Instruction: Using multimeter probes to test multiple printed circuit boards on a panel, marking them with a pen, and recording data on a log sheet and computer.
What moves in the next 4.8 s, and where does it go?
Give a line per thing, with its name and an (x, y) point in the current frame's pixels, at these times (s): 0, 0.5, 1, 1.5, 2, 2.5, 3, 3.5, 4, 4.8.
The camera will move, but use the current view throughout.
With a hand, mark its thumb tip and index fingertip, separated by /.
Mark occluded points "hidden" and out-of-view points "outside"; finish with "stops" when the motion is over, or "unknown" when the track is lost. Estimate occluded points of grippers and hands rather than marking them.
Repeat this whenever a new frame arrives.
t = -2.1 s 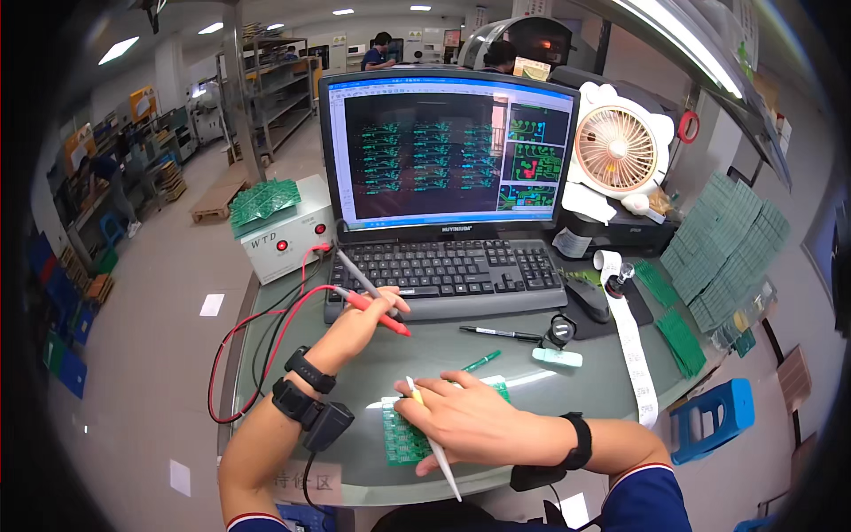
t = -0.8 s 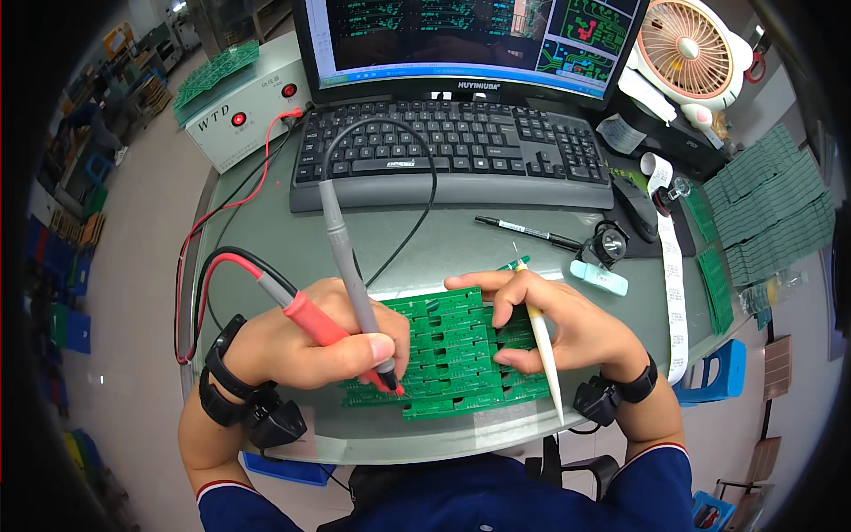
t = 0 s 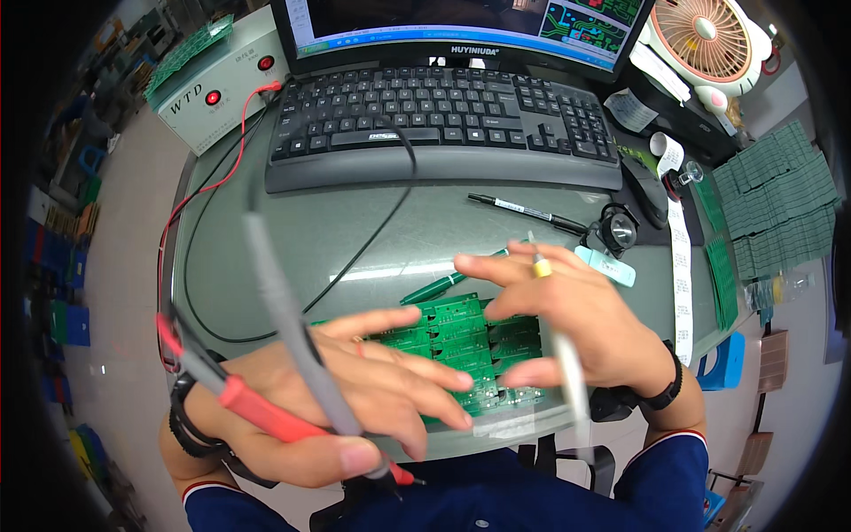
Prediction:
red multimeter probe: (293, 428) (334, 452) (339, 448) (341, 450) (347, 442) (349, 438) (346, 435) stops
gray multimeter probe: (306, 352) (361, 400) (374, 395) (378, 397) (381, 387) (384, 378) (380, 374) (376, 369) stops
white pen-shaped knife with yellow collar: (565, 352) (596, 380) (583, 383) (585, 373) (587, 362) stops
left hand: (371, 453)/(408, 456) (396, 457)/(413, 453) (407, 455)/(416, 443) (403, 444)/(416, 449) (417, 449)/(423, 438) (417, 442)/(429, 447) unknown
right hand: (501, 385)/(498, 309) (519, 390)/(516, 371) (507, 388)/(524, 370) unknown

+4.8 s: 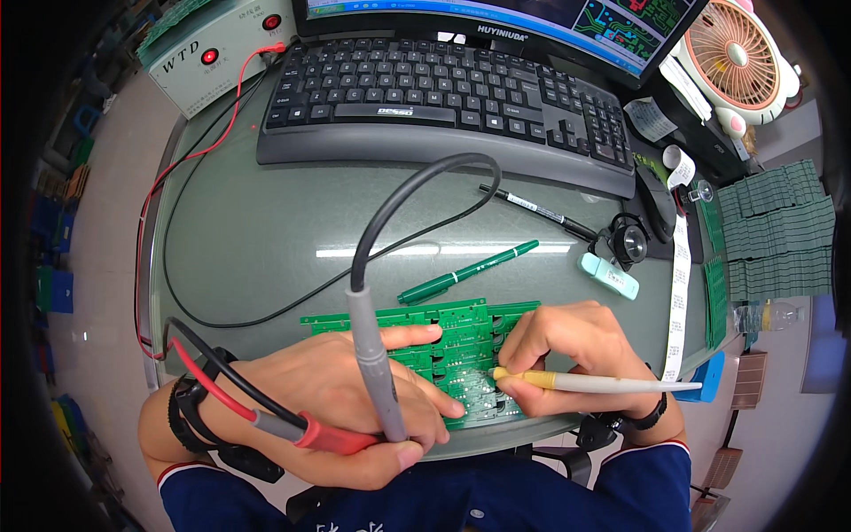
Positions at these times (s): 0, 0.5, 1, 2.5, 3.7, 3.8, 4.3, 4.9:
red multimeter probe: (336, 439) (330, 437) (329, 437) (338, 441) (218, 294) (229, 272) (290, 371) (320, 326)
gray multimeter probe: (376, 367) (362, 370) (366, 371) (383, 371) (215, 212) (241, 188) (335, 254) (353, 238)
white pen-shaped knife with yellow collar: (594, 383) (595, 384) (596, 383) (592, 390) (545, 267) (618, 278) (735, 352) (596, 395)
green marker pen: (468, 271) (468, 271) (468, 271) (468, 271) (481, 250) (569, 187) (694, 325) (601, 364)
green circuit board panel: (415, 366) (414, 365) (411, 365) (415, 367) (436, 369) stops
left hand: (410, 458)/(417, 458) (404, 459)/(411, 459) (405, 459)/(414, 458) (411, 455)/(414, 457) (303, 276)/(382, 295) (348, 248)/(408, 253) (414, 379)/(374, 444) (411, 303)/(374, 394)
right hand: (504, 384)/(532, 368) (508, 381)/(534, 367) (508, 380)/(534, 366) (502, 387)/(526, 375) (526, 264)/(515, 233) (558, 271)/(561, 232) (710, 316)/(677, 285) (531, 374)/(553, 352)

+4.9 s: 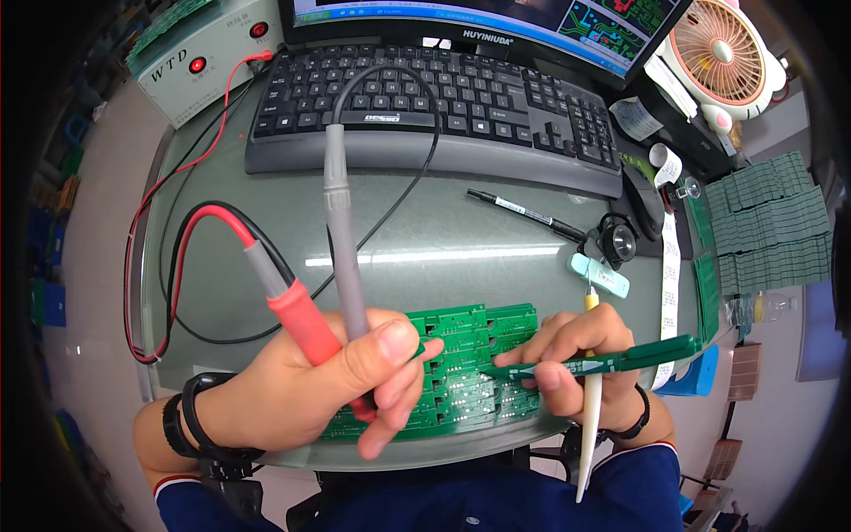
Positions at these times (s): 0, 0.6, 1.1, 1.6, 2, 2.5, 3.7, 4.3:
red multimeter probe: (314, 335) (313, 341) (313, 344) (311, 350) (312, 347) (314, 351) (279, 373) (290, 383)
gray multimeter probe: (344, 246) (345, 248) (343, 248) (341, 251) (342, 249) (343, 250) (328, 232) (327, 284)
white pen-shaped knife with yellow collar: (592, 394) (581, 395) (584, 392) (581, 396) (581, 393) (579, 394) (586, 408) (537, 393)
green marker pen: (596, 363) (591, 367) (594, 365) (592, 367) (591, 367) (593, 370) (496, 254) (466, 235)
left hand: (404, 310)/(370, 402) (406, 315)/(376, 404) (410, 319)/(376, 407) (417, 325)/(378, 410) (418, 326)/(377, 410) (419, 331)/(379, 412) (366, 374)/(345, 426) (374, 356)/(358, 412)
right hand: (526, 376)/(547, 353) (515, 376)/(540, 355) (520, 372)/(541, 354) (514, 378)/(539, 356) (514, 377)/(539, 356) (514, 380)/(539, 358) (509, 381)/(505, 345) (458, 351)/(455, 335)

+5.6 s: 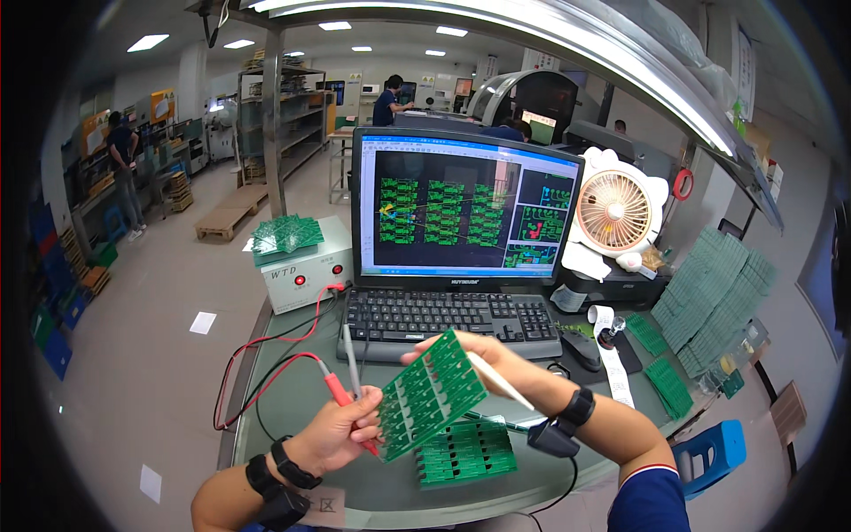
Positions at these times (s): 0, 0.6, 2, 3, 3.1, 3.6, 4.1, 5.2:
red multimeter probe: (344, 403) (334, 406) (345, 427) (339, 443) (339, 444) (341, 444) (334, 438) (344, 401)
gray multimeter probe: (352, 366) (355, 377) (462, 444) (467, 448) (467, 448) (465, 449) (410, 403) (365, 354)
white pen-shaped knife with yellow collar: (495, 376) (455, 420) (490, 448) (484, 451) (483, 452) (481, 452) (438, 443) (435, 421)
green circuit board panel: (428, 395) (434, 444) (453, 442) stops
left hand: (376, 389)/(376, 402) (357, 395)/(380, 428) (372, 420)/(379, 454) (381, 460)/(366, 447) (380, 461)/(366, 448) (382, 461)/(366, 447) (375, 455)/(384, 434) (339, 368)/(344, 389)
right hand: (444, 367)/(421, 356) (422, 426)/(419, 414) (444, 457)/(452, 442) (442, 461)/(451, 445) (442, 462)/(451, 446) (439, 464)/(449, 445) (390, 427)/(398, 409) (400, 417)/(401, 385)

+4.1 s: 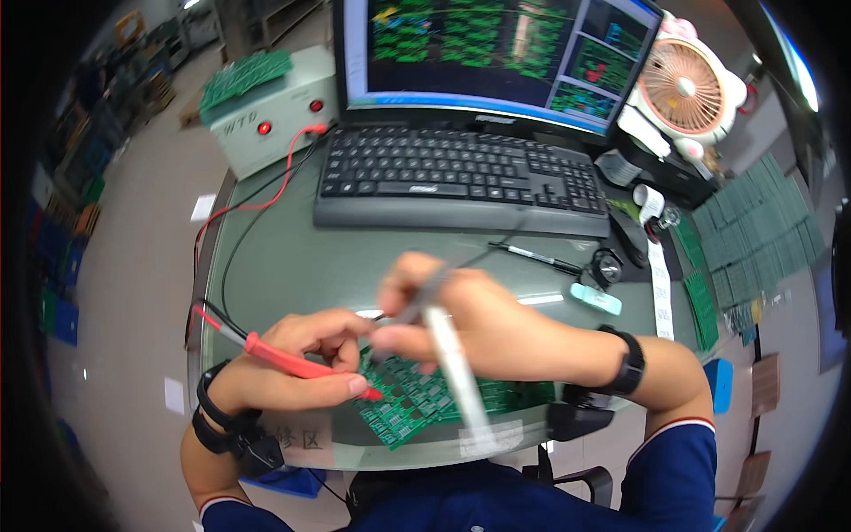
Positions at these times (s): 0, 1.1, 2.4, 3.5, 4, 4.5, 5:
red multimeter probe: (300, 367) (290, 304) hidden (224, 328) stops
gray multimeter probe: (415, 309) (294, 220) hidden (236, 340) stops
white pen-shaped knife with yellow collar: (456, 370) (455, 342) (712, 333) (694, 346) (692, 347) (719, 347) (723, 397)
left hand: (362, 386)/(376, 347) (292, 257)/(307, 289) (427, 318)/(398, 328) (642, 405)/(656, 358) (636, 409)/(658, 361) (644, 406)/(661, 359) (376, 490)/(380, 479)
right hand: (382, 345)/(395, 310) (397, 351)/(399, 278) (703, 309)/(688, 302) (671, 341)/(672, 335) (671, 340)/(672, 334) (703, 330)/(703, 329) (710, 378)/(712, 368)

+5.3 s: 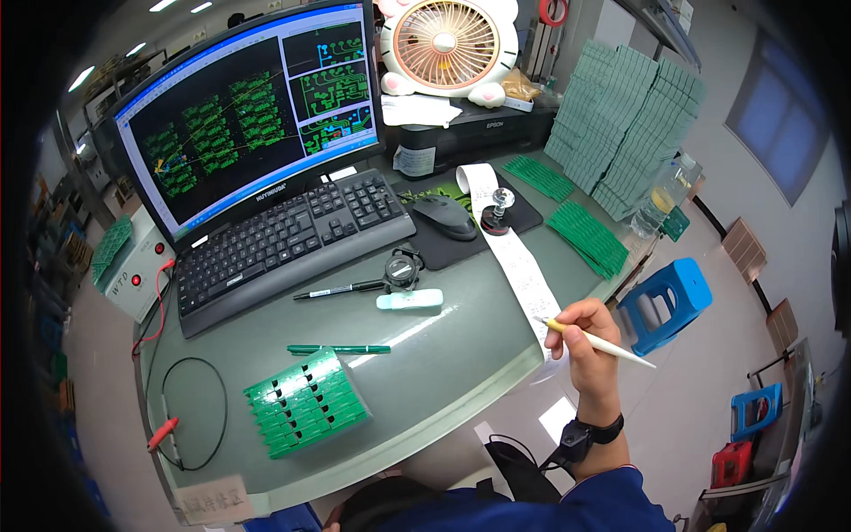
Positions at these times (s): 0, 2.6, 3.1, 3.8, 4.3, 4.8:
white pen-shaped knife with yellow collar: (598, 342) (396, 190) (391, 202) (390, 190) (342, 228) (342, 225)
right hand: (564, 328)/(562, 318) (370, 177)/(377, 181) (364, 194)/(372, 196) (367, 183)/(373, 169) (339, 211)/(345, 192) (330, 208)/(336, 191)

